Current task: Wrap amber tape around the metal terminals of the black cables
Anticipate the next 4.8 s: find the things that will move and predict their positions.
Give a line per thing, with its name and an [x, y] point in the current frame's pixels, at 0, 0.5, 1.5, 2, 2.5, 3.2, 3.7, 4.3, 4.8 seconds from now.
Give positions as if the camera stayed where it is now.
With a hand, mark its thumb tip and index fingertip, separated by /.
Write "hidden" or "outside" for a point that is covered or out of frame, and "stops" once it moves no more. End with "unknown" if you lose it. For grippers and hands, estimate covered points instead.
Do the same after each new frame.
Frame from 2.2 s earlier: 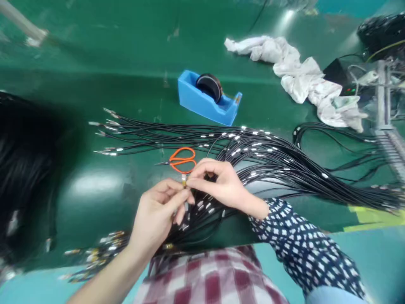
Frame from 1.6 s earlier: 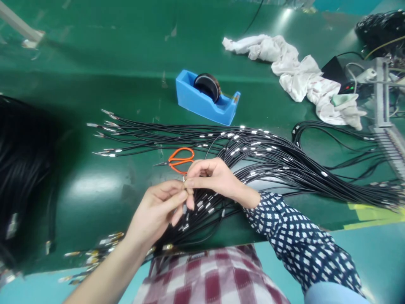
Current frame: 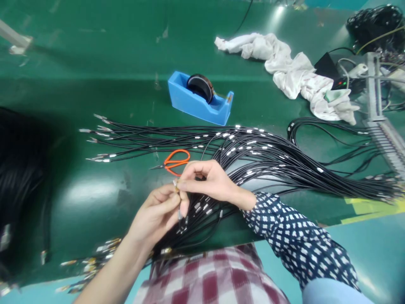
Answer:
orange-handled scissors: [174, 163] [174, 163] [174, 163] [173, 165] [269, 113] [267, 117] stops
black cable with metal terminal: [180, 211] [181, 208] [182, 208] [153, 204] [135, 211] stops
black cable with metal terminal: hidden hidden hidden hidden hidden [173, 165] [172, 185] [195, 199] [193, 196]
piece of amber tape: [177, 187] [181, 188] [184, 186] [154, 195] [121, 205] stops
left hand: [183, 194]/[184, 203] [189, 191]/[181, 192] [185, 191]/[185, 194] [144, 191]/[153, 189] unknown
right hand: [177, 188]/[181, 187] [179, 187]/[185, 185] [183, 172]/[184, 177] [184, 162]/[183, 163] [275, 116]/[274, 114] [189, 161]/[191, 165] [211, 196]/[212, 201] [191, 179]/[196, 182] [226, 108]/[223, 113]

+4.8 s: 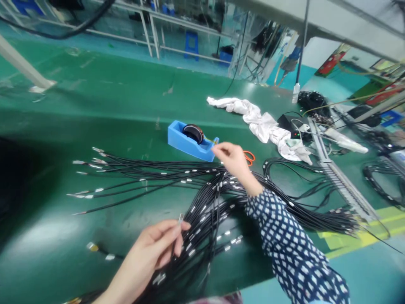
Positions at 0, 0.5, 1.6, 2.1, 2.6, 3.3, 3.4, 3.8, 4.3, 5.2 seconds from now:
black cable with metal terminal: [177, 232] [177, 235] [178, 232] [179, 240] [161, 247] [161, 248] [161, 247] [164, 241] [171, 237] [174, 239]
piece of amber tape: hidden hidden [214, 143] [214, 143] [213, 170] [175, 229] [175, 229] [173, 217] stops
left hand: [183, 225]/[189, 229] [182, 227]/[188, 232] [182, 225]/[188, 233] [184, 230]/[191, 236] [170, 237]/[177, 244] [174, 234]/[175, 236] [174, 234]/[176, 235] [171, 220]/[168, 227] [173, 223]/[170, 214] [175, 229]/[176, 212]
right hand: [211, 152]/[209, 155] [214, 142]/[212, 143] [219, 145]/[222, 148] [218, 146]/[221, 148] [212, 171]/[213, 173] [182, 221]/[176, 233] [183, 220]/[177, 231] [180, 213]/[176, 215] [176, 218]/[179, 220] [174, 222]/[178, 221]

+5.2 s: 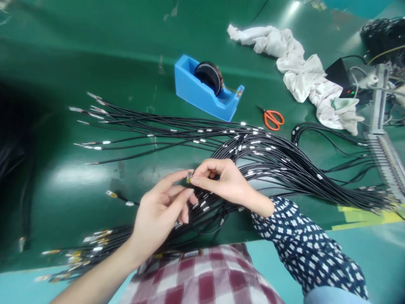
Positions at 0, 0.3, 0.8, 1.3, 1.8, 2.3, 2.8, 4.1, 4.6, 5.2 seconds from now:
black cable with metal terminal: [190, 199] [190, 200] [186, 198] [191, 200] [190, 203] [192, 203] [185, 199] hidden [158, 196] [158, 196]
black cable with metal terminal: [114, 160] [114, 160] [114, 160] [114, 160] [114, 160] [114, 160] [114, 160] [193, 186] [193, 189] [199, 195]
piece of amber tape: [189, 179] [189, 179] [188, 179] [191, 184] [191, 185] [190, 187] [182, 182] hidden hidden [157, 193]
left hand: [191, 189]/[191, 173] [191, 189]/[191, 173] [187, 181]/[189, 175] [196, 188]/[188, 195] [197, 188]/[191, 192] [197, 191]/[195, 198] [188, 188]/[190, 194] [195, 191]/[202, 196] [201, 194]/[205, 188] [212, 199]/[220, 193]
right hand: [190, 183]/[194, 182] [188, 183]/[194, 182] [188, 182]/[195, 183] [191, 184]/[194, 180] [192, 184]/[194, 182] [191, 189]/[194, 183] [192, 167]/[194, 169] [212, 173]/[211, 178] [203, 181]/[204, 178] [276, 121]/[272, 117]

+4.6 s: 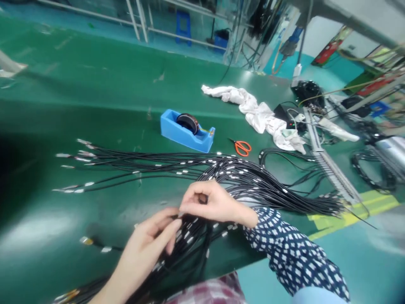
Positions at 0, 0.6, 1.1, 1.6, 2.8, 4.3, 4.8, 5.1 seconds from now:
orange-handled scissors: [241, 147] [237, 148] [242, 149] [212, 189] [214, 196] [221, 220] stops
black cable with metal terminal: [177, 220] [182, 226] [175, 225] [177, 223] [180, 226] [179, 241] stops
left hand: [181, 220]/[187, 215] [191, 222]/[198, 217] [188, 222]/[194, 218] [191, 221]/[192, 216] [192, 222]/[196, 220] [192, 234]/[202, 230] stops
right hand: [181, 207]/[184, 205] [243, 149]/[240, 146] [242, 151]/[239, 147] [213, 192]/[209, 184] [209, 208]/[212, 199] [216, 237]/[233, 220] [212, 235]/[227, 220] [213, 237]/[228, 220]

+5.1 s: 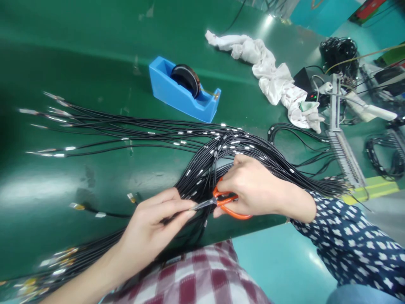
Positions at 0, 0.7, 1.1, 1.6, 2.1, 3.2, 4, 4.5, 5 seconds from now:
orange-handled scissors: [223, 200] [222, 203] [234, 168] [249, 117] stops
black cable with metal terminal: [174, 216] [175, 217] [175, 206] [157, 200] [166, 207] [151, 191] [155, 195] [159, 196] [160, 196]
piece of amber tape: hidden hidden hidden hidden hidden [207, 129] [170, 181] [165, 177] [161, 176]
left hand: [188, 211]/[199, 207] [188, 210]/[200, 206] [186, 204]/[195, 203] [167, 201]/[172, 198] [178, 206]/[173, 222] [162, 187]/[168, 189] [165, 184]/[168, 184] [162, 176]/[162, 179] [165, 182]/[164, 170]
right hand: [213, 214]/[231, 198] [215, 206]/[233, 197] [223, 167]/[239, 168] [236, 94]/[231, 96] [217, 93]/[215, 96] [207, 129]/[204, 134] [176, 169]/[169, 181] [167, 180]/[169, 177] [162, 177]/[166, 179]

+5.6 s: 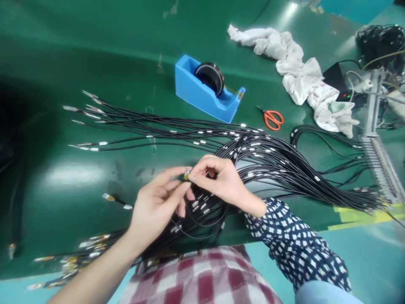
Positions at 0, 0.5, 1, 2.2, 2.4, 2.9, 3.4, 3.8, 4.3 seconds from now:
black cable with metal terminal: [185, 196] [183, 193] [187, 198] [188, 200] [189, 202] [181, 194] [149, 192] [166, 200] [166, 200]
black cable with metal terminal: hidden hidden hidden hidden hidden [180, 144] [175, 167] [212, 198] [200, 203]
piece of amber tape: [187, 177] [185, 177] [186, 179] [186, 180] [187, 184] [178, 178] [171, 182] [163, 187] [163, 187]
left hand: [188, 184]/[189, 172] [184, 176]/[189, 172] [192, 184]/[188, 191] [192, 188]/[189, 195] [194, 190]/[196, 198] [188, 182]/[183, 167] [135, 155]/[149, 144] [211, 204]/[212, 221] [203, 190]/[206, 191]
right hand: [189, 176]/[192, 178] [187, 177]/[192, 181] [188, 179]/[188, 180] [189, 184]/[190, 181] [189, 186]/[190, 183] [200, 152]/[199, 150] [212, 165]/[205, 165] [221, 161]/[207, 168] [202, 176]/[209, 181]

